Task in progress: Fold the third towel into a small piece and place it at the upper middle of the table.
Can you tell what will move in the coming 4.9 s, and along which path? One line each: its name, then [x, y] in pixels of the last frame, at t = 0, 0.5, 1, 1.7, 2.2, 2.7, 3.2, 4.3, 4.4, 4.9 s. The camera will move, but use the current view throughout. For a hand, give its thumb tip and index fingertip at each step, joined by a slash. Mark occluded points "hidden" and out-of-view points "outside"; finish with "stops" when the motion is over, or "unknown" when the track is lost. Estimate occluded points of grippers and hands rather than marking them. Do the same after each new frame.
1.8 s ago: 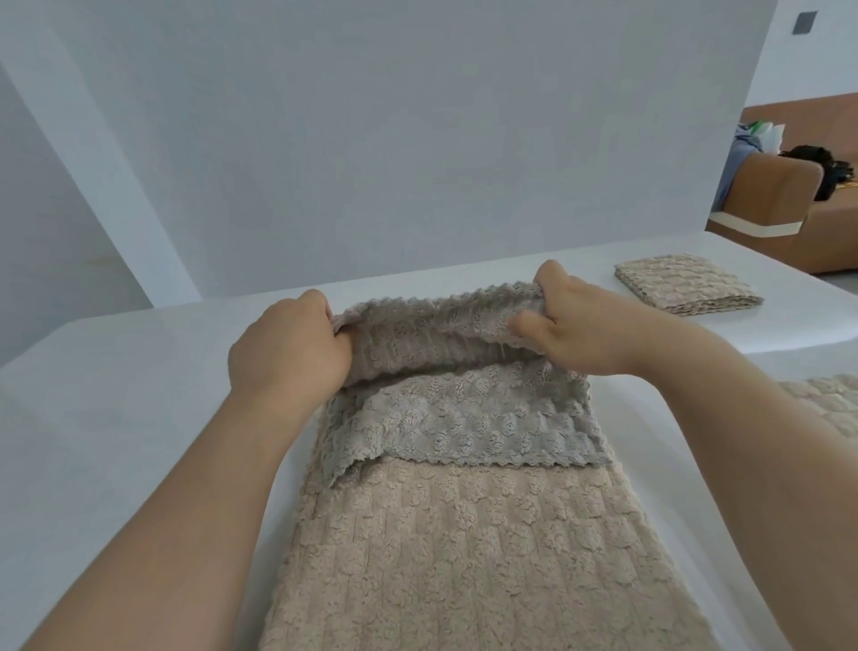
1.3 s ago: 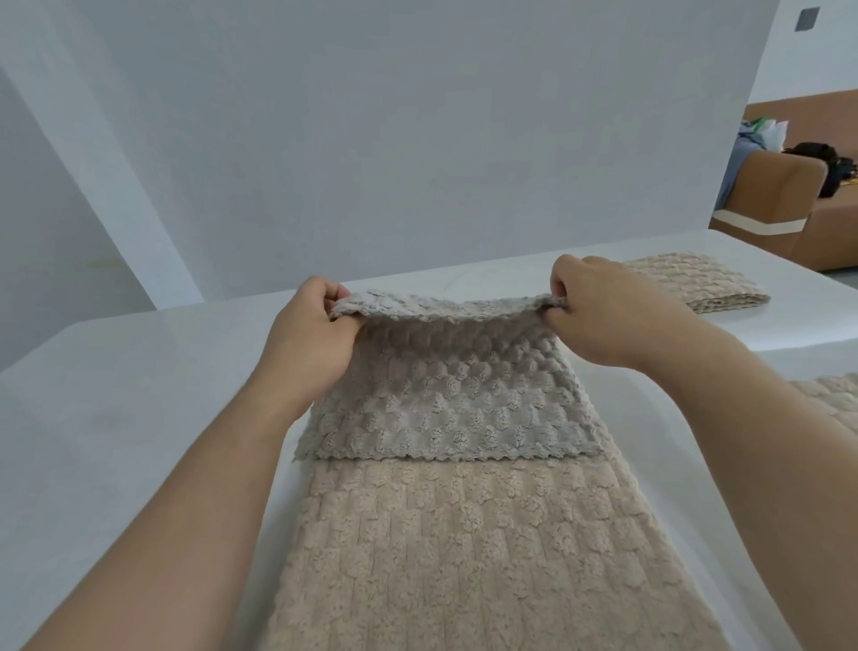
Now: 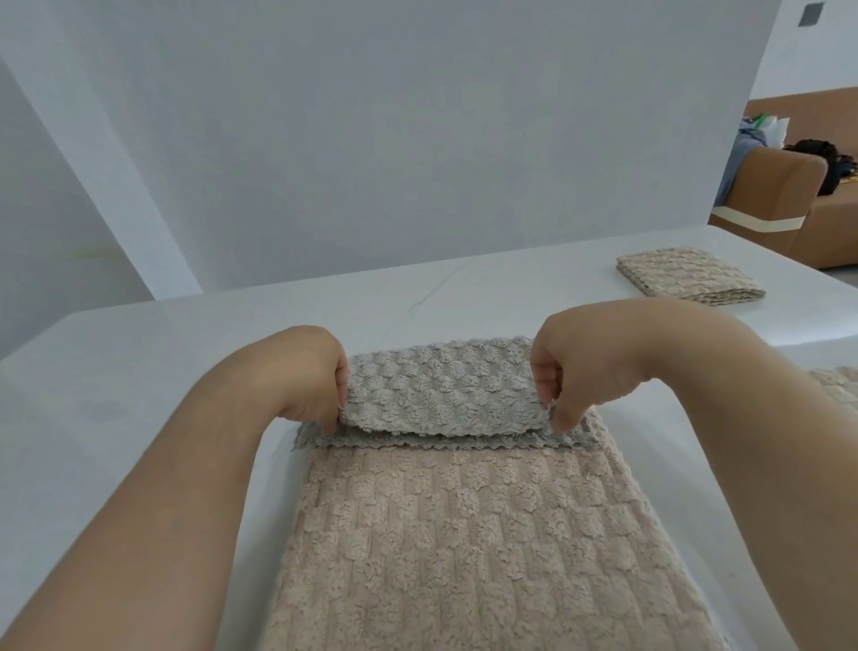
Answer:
gray textured towel: [445, 393] [446, 392] [446, 393] [461, 382] [449, 345] [446, 316] [447, 311] [455, 381] [456, 389] [468, 392]
left hand: [334, 428]/[339, 411] [333, 441]/[328, 418] [339, 458]/[331, 425] [411, 441]/[412, 410] [333, 349]/[332, 351] [332, 299]/[342, 286] [327, 286]/[330, 288] [392, 399]/[365, 421] [399, 410]/[372, 430] [459, 349]/[440, 312]
right hand: [549, 432]/[550, 403] [540, 470]/[549, 426] [537, 452]/[561, 411] [561, 379]/[569, 381] [531, 304]/[536, 312] [582, 274]/[552, 270] [590, 267]/[561, 267] [591, 373]/[571, 378] [593, 383]/[569, 396] [509, 314]/[499, 300]

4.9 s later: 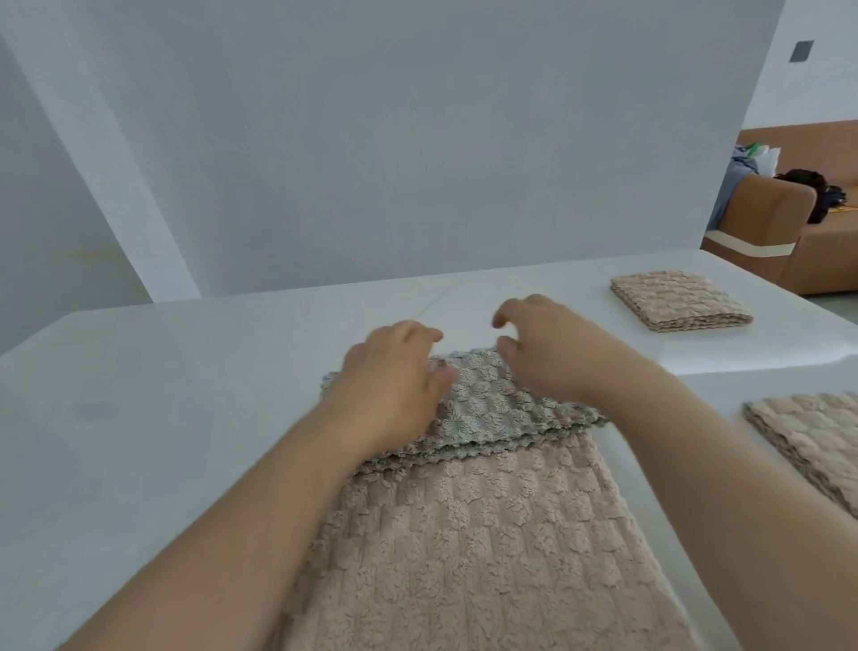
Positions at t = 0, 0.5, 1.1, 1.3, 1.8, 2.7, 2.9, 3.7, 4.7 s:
gray textured towel: [463, 405] [450, 408] [447, 411] [447, 407] [451, 387] [454, 353] [434, 345] [443, 376] [416, 358]
left hand: [455, 364]/[437, 327] [449, 415]/[403, 366] [339, 386]/[341, 395] [342, 384]/[344, 388] [356, 318]/[338, 308] [375, 276]/[374, 279] [391, 277]/[410, 278] [481, 310]/[454, 274] [376, 273]/[383, 260]
right hand: [505, 331]/[495, 317] [471, 389]/[483, 351] [530, 360]/[530, 377] [531, 355]/[525, 349] [533, 342]/[535, 341] [509, 301]/[505, 313] [480, 300]/[466, 325] [476, 308]/[494, 340] [465, 344]/[518, 353]

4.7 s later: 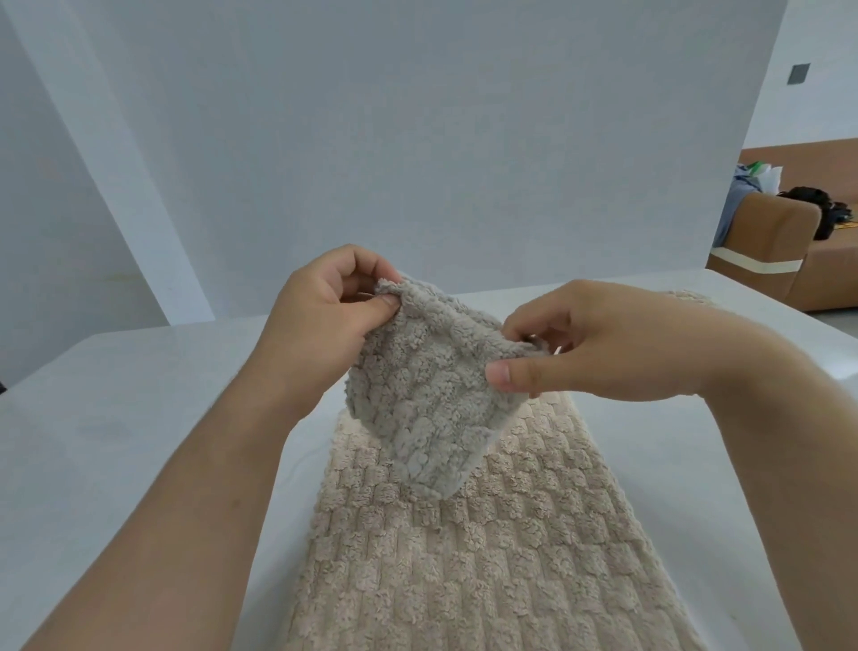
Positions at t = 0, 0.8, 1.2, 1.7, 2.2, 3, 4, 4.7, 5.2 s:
gray textured towel: [436, 383] [456, 384] [463, 399] [482, 395] [490, 386] [378, 327] [421, 337] [418, 350] [458, 361]
left hand: [393, 299]/[401, 288] [393, 308]/[376, 286] [403, 319]/[386, 302] [477, 315]/[436, 277] [493, 325]/[469, 332] [344, 294]/[359, 307] [378, 310]/[382, 325] [374, 318]/[378, 328] [429, 304]/[428, 320]
right hand: [482, 369]/[532, 377] [505, 344]/[513, 351] [493, 384]/[519, 372] [481, 336]/[504, 339] [489, 320]/[492, 311] [420, 366]/[452, 350] [508, 343]/[485, 321] [494, 361]/[477, 338] [492, 309]/[478, 351]

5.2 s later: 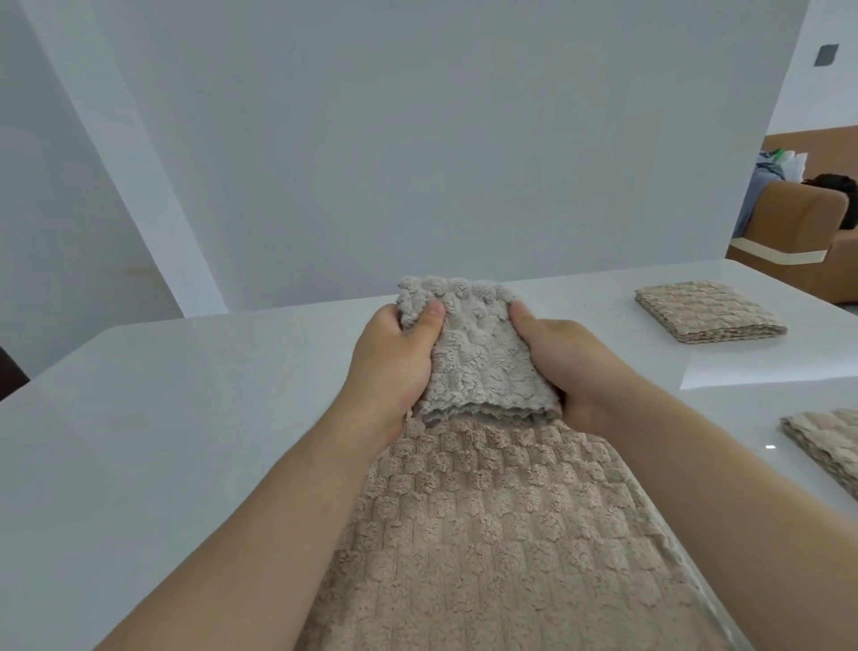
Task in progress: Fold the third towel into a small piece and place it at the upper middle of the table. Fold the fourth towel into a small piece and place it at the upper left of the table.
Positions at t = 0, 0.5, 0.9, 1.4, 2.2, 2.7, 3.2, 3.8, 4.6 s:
gray textured towel: [473, 352] [478, 362] [475, 369] [463, 330] stops
beige textured towel: [485, 523] [485, 523] [485, 523] [485, 523] [485, 523] [485, 523] [485, 523] [485, 523] [482, 505]
left hand: [444, 294]/[442, 311] [430, 330]/[401, 303] [442, 345]/[455, 335] [444, 333]/[443, 302] [431, 325]/[434, 302] [451, 325]/[442, 302] [448, 311]/[434, 287] [390, 402]/[389, 374] [375, 427]/[380, 406]
right hand: [507, 300]/[493, 342] [518, 315]/[533, 329] [520, 334]/[504, 332] [489, 304]/[488, 288] [479, 318]/[484, 309] [470, 315]/[476, 298] [470, 298]/[481, 264] [568, 378]/[558, 364] [565, 402]/[570, 388]

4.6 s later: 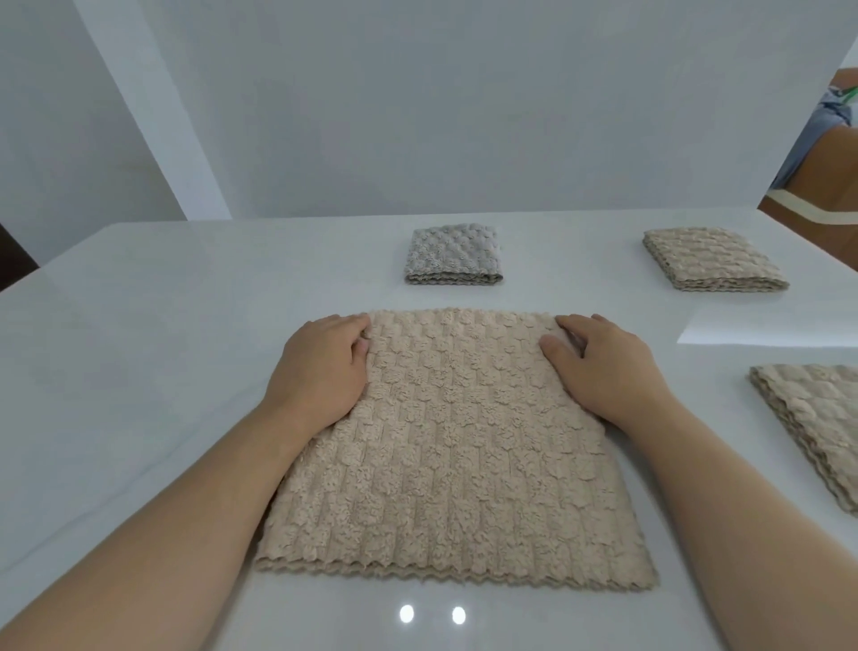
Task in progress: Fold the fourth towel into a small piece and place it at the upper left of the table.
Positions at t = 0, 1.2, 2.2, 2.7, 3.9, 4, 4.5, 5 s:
beige textured towel: [460, 423] [458, 417] [458, 452] [457, 451] [468, 367] [467, 366] [462, 361] [461, 361]
left hand: [360, 340]/[368, 321] [400, 335]/[393, 336] [416, 407]/[404, 379] [431, 421]/[433, 402] [417, 369]/[408, 330] [414, 366]/[404, 327] [388, 328]/[368, 319] [367, 316]/[354, 302]
right hand: [546, 334]/[555, 322] [576, 312]/[567, 300] [533, 373]/[531, 378] [515, 427]/[565, 422] [560, 351]/[550, 315] [568, 350]/[550, 310] [555, 324]/[551, 308] [576, 301]/[556, 321]

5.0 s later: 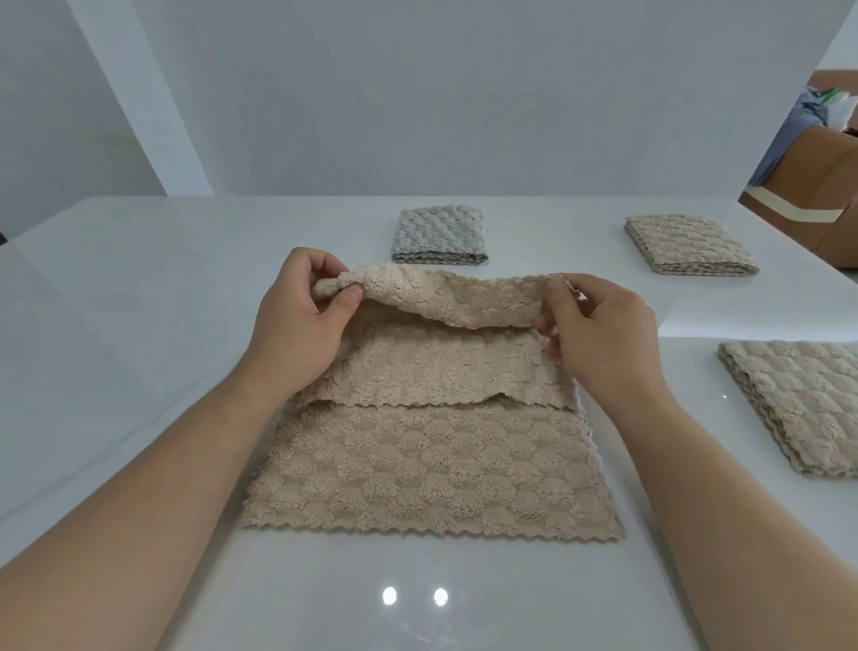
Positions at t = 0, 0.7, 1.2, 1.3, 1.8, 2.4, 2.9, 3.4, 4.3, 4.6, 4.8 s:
left hand: [354, 287]/[341, 272] [316, 339]/[345, 332] [296, 360]/[334, 358] [299, 364]/[335, 361] [316, 376]/[325, 363] [324, 383]/[327, 368] [319, 389]/[319, 376] [391, 366]/[339, 367] [436, 336]/[429, 299] [385, 324]/[361, 299] [349, 321]/[353, 335]
right hand: [557, 275]/[538, 295] [557, 301]/[544, 319] [553, 346]/[555, 354] [550, 353]/[555, 359] [559, 362]/[563, 362] [560, 353]/[564, 355] [553, 359]/[566, 369] [534, 336]/[543, 325] [452, 337]/[456, 302] [503, 327]/[518, 300] [516, 326]/[526, 343]

